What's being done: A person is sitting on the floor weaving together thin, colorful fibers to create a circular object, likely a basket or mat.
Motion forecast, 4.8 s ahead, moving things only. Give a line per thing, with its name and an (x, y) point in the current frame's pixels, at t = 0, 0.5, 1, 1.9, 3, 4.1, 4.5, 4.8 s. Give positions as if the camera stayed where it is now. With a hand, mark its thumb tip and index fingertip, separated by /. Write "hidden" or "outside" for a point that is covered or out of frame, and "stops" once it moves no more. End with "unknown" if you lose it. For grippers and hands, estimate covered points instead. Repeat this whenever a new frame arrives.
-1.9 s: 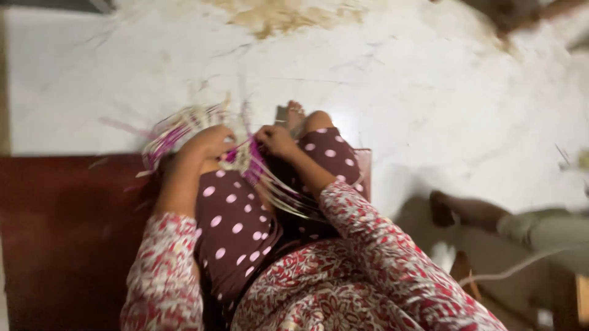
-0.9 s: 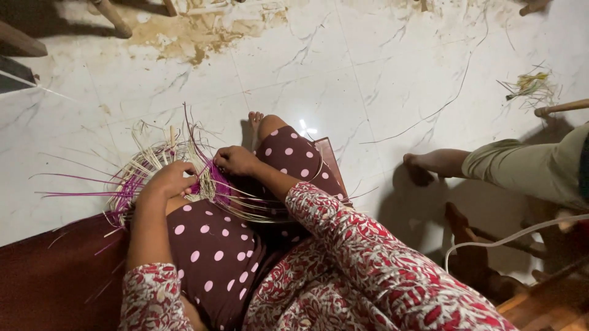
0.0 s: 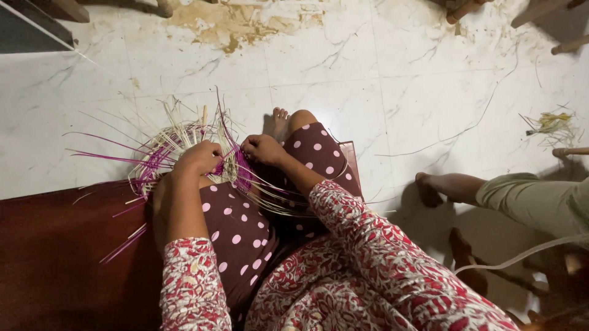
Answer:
right hand: (242, 147)/(243, 151) (246, 147)/(246, 150) (227, 166)/(231, 165) (219, 152)/(227, 149) (215, 149)/(221, 146) (228, 156)/(231, 159) (218, 151)/(227, 149) (220, 160)/(226, 159)

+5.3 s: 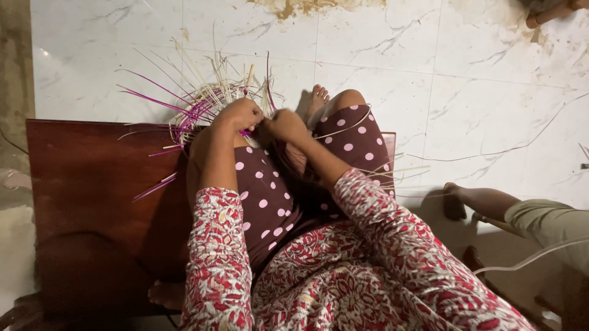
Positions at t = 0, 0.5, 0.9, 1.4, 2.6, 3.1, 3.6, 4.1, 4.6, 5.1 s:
right hand: (263, 122)/(271, 127) (262, 112)/(269, 112) (258, 131)/(268, 124) (258, 105)/(263, 109) (264, 120)/(269, 120) (263, 126)/(270, 123) (271, 122)/(277, 122) (274, 125)/(280, 126) (268, 130)/(273, 126) (262, 114)/(267, 113)

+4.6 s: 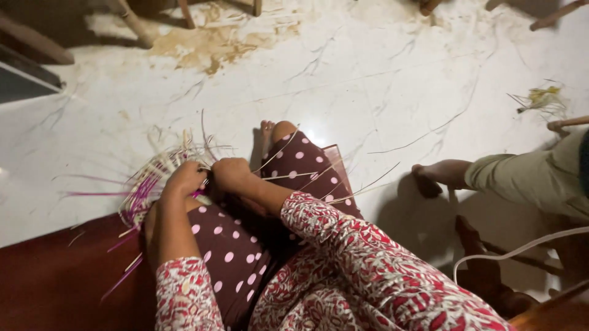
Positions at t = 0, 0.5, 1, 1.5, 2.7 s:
right hand: (215, 182)/(220, 176) (203, 170)/(210, 167) (209, 164)/(215, 160) (213, 189)/(218, 184) (212, 160)/(220, 157)

